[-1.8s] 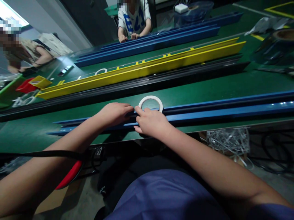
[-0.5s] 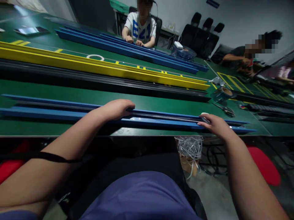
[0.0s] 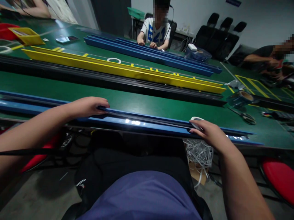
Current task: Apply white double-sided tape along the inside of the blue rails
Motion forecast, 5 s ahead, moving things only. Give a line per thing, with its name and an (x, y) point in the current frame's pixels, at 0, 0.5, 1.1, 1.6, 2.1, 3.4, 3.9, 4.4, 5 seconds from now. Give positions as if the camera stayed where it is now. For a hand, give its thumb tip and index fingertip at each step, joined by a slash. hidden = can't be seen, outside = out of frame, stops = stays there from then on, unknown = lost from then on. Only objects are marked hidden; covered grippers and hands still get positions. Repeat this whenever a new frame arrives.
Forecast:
white double-sided tape roll: (198, 122) (203, 121) (203, 121) (204, 121) (204, 121) (204, 122) (204, 122) (178, 119) (225, 131)
long blue rail: (129, 121) (129, 122) (140, 123) (144, 125) (148, 124) (153, 125) (136, 123) (118, 120) (127, 122)
left hand: (107, 111)/(106, 111) (89, 112)/(89, 108) (94, 113)/(96, 109) (104, 114)/(104, 112) (119, 116)/(119, 115) (164, 123)/(168, 120) (164, 122)/(163, 121) (130, 118)/(131, 119) (130, 118)/(130, 116)
right hand: (191, 129)/(189, 122) (191, 126)/(191, 120) (188, 126)/(191, 124) (188, 125)/(190, 124) (187, 125)/(190, 124) (188, 126)/(190, 124) (186, 126)/(188, 122) (165, 126)/(165, 115) (221, 138)/(216, 131)

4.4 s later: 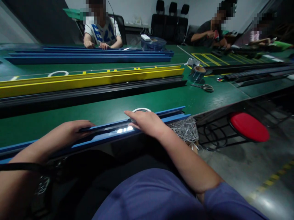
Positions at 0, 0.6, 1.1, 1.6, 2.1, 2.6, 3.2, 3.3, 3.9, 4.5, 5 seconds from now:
white double-sided tape roll: (142, 112) (186, 107) (189, 104) (188, 104) (189, 103) (190, 103) (194, 101) (194, 101) (194, 103) (194, 100) (193, 100)
long blue rail: (69, 141) (83, 138) (90, 136) (99, 134) (107, 133) (110, 131) stops
left hand: (92, 131)/(96, 131) (93, 131)/(95, 128) (97, 131)/(99, 127) (157, 117)/(160, 111) (181, 111)/(178, 112) (181, 112)/(179, 114) (182, 111)/(182, 112) (183, 111)/(182, 112) (183, 111)/(182, 112) (184, 109)/(184, 110) (184, 110)/(184, 109)
right hand: (131, 124)/(128, 113) (184, 114)/(181, 110) (185, 111)/(184, 107) (184, 111)/(182, 107) (184, 111)/(182, 110) (187, 111)/(184, 111) (187, 110)/(186, 109) (187, 110)/(185, 110) (186, 110)/(185, 111) (193, 101)/(195, 92) (191, 104)/(190, 103)

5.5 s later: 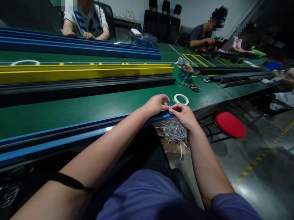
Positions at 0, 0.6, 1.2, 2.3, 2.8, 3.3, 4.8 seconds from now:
long blue rail: (85, 132) (52, 143) (52, 140) (62, 135) (70, 135) (76, 133) (74, 136)
left hand: (169, 108)/(169, 103) (123, 119)/(129, 113) (33, 141)/(39, 136) (61, 129)/(76, 125) (79, 127)/(96, 121) (93, 127)/(107, 118) (105, 123)/(118, 114)

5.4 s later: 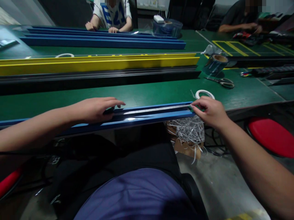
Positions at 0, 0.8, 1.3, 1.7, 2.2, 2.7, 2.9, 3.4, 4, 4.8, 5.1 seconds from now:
long blue rail: (90, 123) (75, 125) (80, 125) (91, 122) (98, 121) (104, 120) (105, 120) (102, 120) (99, 120) (89, 121) (86, 121)
left hand: (113, 114)/(123, 105) (100, 117)/(110, 110) (114, 114)/(126, 107) (130, 113)/(140, 106) (150, 112)/(156, 106) (163, 110)/(165, 106) (163, 110)/(164, 106) (163, 109)/(163, 107) (165, 109)/(167, 107) (170, 108)/(169, 105) (180, 107)/(176, 104)
right hand: (192, 106)/(191, 107) (188, 108)/(188, 109) (186, 110)/(187, 110) (187, 109)/(187, 108) (185, 109)/(185, 109) (185, 109)/(184, 110) (186, 109)/(184, 110) (184, 108)/(184, 109) (176, 107)/(179, 104) (190, 106)/(189, 104) (190, 103)/(184, 102)

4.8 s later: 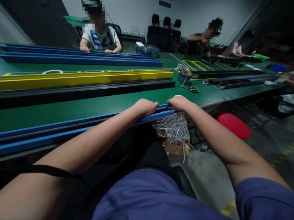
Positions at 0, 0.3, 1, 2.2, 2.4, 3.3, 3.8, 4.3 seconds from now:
long blue rail: (83, 128) (80, 128) (73, 130) (38, 137) (41, 138) (52, 135) (44, 136) (60, 132)
left hand: (155, 110)/(154, 108) (162, 108)/(159, 106) (164, 107)/(159, 107) (103, 120)/(114, 115) (87, 123)/(98, 116) outside outside outside
right hand: (170, 107)/(170, 106) (170, 105)/(166, 105) (168, 96)/(164, 99) (169, 96)/(165, 98) (168, 96)/(165, 98) (170, 99)/(166, 99) (168, 98)/(165, 99) (162, 101)/(164, 104)

